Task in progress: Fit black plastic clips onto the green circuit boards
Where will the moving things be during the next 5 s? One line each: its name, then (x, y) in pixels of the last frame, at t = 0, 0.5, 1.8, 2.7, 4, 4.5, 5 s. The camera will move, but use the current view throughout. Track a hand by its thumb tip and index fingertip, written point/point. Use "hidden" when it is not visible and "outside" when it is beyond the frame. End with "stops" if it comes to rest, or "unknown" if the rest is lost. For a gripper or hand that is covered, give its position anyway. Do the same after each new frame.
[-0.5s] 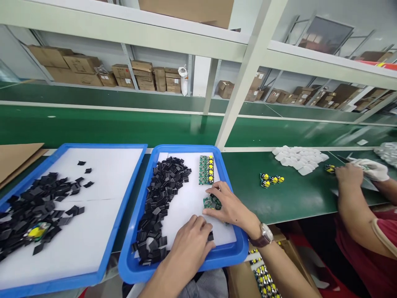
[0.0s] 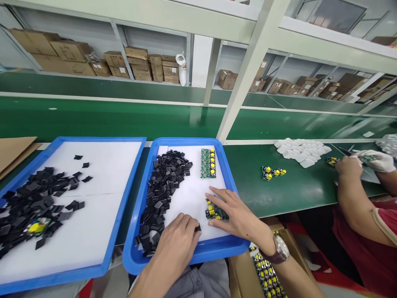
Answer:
green circuit board with yellow part: hidden hidden (174, 217) (191, 233) (199, 229) stops
bunch of green circuit boards: (216, 211) (226, 212) stops
black plastic clip: hidden hidden (196, 203) (206, 225) (202, 229) (202, 227) (204, 229)
left hand: (195, 230)/(198, 231) (211, 222)/(217, 206) (175, 220)/(176, 205) (187, 224)/(195, 221) (201, 242)/(201, 226) (201, 241)/(202, 227) (198, 238)/(202, 220)
right hand: (212, 221)/(207, 197) (230, 224)/(228, 226) (197, 203)/(197, 207) (210, 228)/(207, 228) (207, 233)/(202, 232) (207, 231)/(203, 234) (206, 237)/(203, 225)

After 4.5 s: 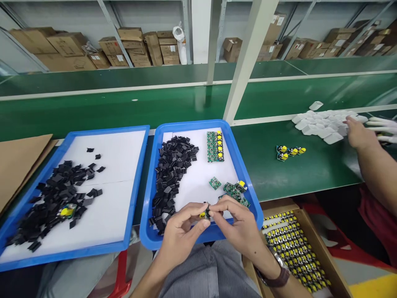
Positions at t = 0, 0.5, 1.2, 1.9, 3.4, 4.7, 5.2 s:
green circuit board with yellow part: (204, 213) (205, 214) (202, 218) (204, 220) (286, 141) stops
green circuit board with yellow part: (215, 183) (215, 183) (215, 183) (215, 183) (210, 189) hidden (187, 203)
black plastic clip: hidden hidden hidden hidden hidden (189, 176) (202, 189)
left hand: (209, 222)/(209, 208) (206, 219)/(208, 202) (202, 222)/(205, 208) (203, 222)/(204, 210) (202, 194)/(209, 188) (215, 222)/(218, 211) (182, 199)/(190, 191)
right hand: (214, 212)/(210, 215) (214, 218)/(210, 207) (212, 228)/(210, 212) (210, 226)/(202, 217) (253, 164)/(252, 155) (193, 177)/(187, 178) (208, 190)/(199, 187)

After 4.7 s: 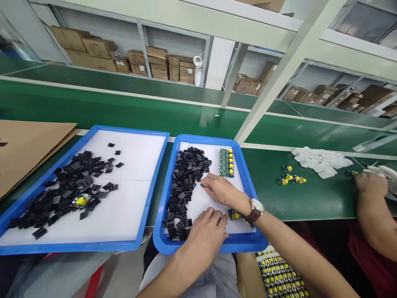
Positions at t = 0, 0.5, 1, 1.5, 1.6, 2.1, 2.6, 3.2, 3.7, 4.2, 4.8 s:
green circuit board with yellow part: hidden (207, 208) (217, 215) (220, 222) (220, 224) (219, 226) (220, 229) (215, 226) (215, 228) (225, 227) (277, 182)
black plastic clip: (203, 185) (221, 197) (232, 210) (229, 221) (227, 223) (226, 223) (226, 226) (224, 222) (219, 224) hidden hidden
left hand: (225, 233)/(228, 223) (203, 203)/(208, 198) (218, 225)/(217, 204) (223, 233)/(222, 212) (224, 235)/(225, 217) (223, 235)/(227, 219) (223, 234)/(229, 220) (218, 232)/(222, 214) (216, 230)/(224, 218) (226, 228)/(238, 216) (227, 219)/(234, 211)
right hand: (207, 186)/(200, 186) (225, 199)/(219, 194) (234, 213)/(230, 205) (231, 225)/(230, 221) (229, 226)/(229, 224) (229, 225)/(228, 228) (227, 226)/(226, 229) (227, 233)/(226, 221) (223, 238)/(217, 223) (230, 234)/(231, 223) (277, 180)/(277, 180)

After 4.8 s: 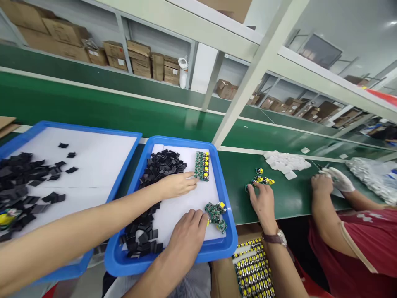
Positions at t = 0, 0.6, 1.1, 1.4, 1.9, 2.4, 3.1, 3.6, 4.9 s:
green circuit board with yellow part: (207, 220) outside (131, 259) (147, 235) (168, 229) (183, 233) stops
black plastic clip: hidden hidden (179, 216) (179, 222) (187, 230) (192, 234) (190, 235) (189, 233) (192, 232)
left hand: (197, 229)/(207, 219) outside/(192, 291) (128, 268)/(135, 252) (138, 239)/(148, 220) (167, 237)/(171, 215) (181, 242)/(179, 234) (184, 245)/(190, 230) (182, 247)/(191, 227) (183, 247)/(191, 226)
right hand: (249, 185)/(250, 185) (169, 242)/(166, 242) (180, 222)/(179, 227) (186, 221)/(179, 219) (190, 228)/(188, 228) (196, 233)/(193, 230) (194, 237)/(190, 241) (191, 233)/(191, 236) (192, 234)/(192, 234)

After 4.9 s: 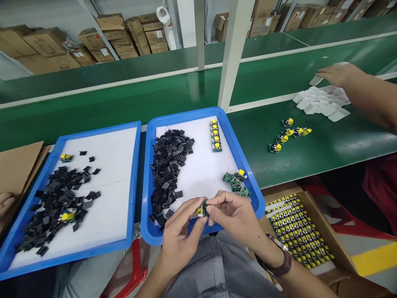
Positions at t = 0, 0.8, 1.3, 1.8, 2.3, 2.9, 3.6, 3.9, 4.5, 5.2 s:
green circuit board with yellow part: (202, 209) (202, 211) (203, 216) (195, 208) (197, 218) (193, 222) (188, 225) (189, 225) hidden hidden
black plastic clip: (207, 206) (208, 212) (207, 212) (210, 210) (208, 214) (204, 215) (202, 214) (201, 215) (206, 219) (206, 217)
left hand: (203, 218)/(204, 200) (204, 220)/(206, 202) (201, 220)/(208, 206) (200, 216)/(204, 208) (202, 222)/(207, 219) (199, 218)/(204, 221) (196, 214)/(201, 224) (197, 216)/(202, 223) (202, 221)/(210, 226) (203, 225)/(213, 225)
right hand: (206, 208)/(207, 207) (212, 213)/(206, 209) (207, 212)/(208, 217) (213, 210)/(215, 207) (212, 214)/(212, 213) (210, 217)/(206, 217) (211, 222)/(198, 216) (211, 221)/(199, 216) (212, 223)/(205, 223) (211, 221)/(208, 225)

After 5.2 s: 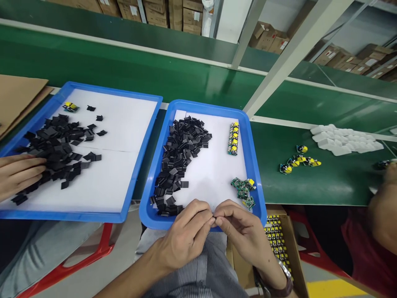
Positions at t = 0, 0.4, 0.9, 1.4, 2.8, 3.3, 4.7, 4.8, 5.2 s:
green circuit board with yellow part: hidden (197, 217) (211, 206) (216, 206) (214, 208) (213, 212) (287, 167) stops
black plastic clip: (214, 213) (215, 212) (222, 210) (218, 206) (218, 207) (215, 208) hidden hidden hidden
left hand: (207, 220)/(219, 223) (208, 213)/(216, 216) (212, 215)/(211, 192) (211, 214)/(215, 198) (209, 212)/(217, 201) (211, 214)/(216, 204) (212, 208)/(229, 196) (210, 211)/(228, 200) (205, 208)/(214, 193)
right hand: (218, 219)/(214, 222) (215, 218)/(216, 212) (226, 212)/(224, 208) (220, 209)/(219, 208) (219, 215)/(218, 205) (214, 221)/(213, 210) (222, 159)/(217, 153) (211, 153)/(208, 148) (205, 145)/(208, 150)

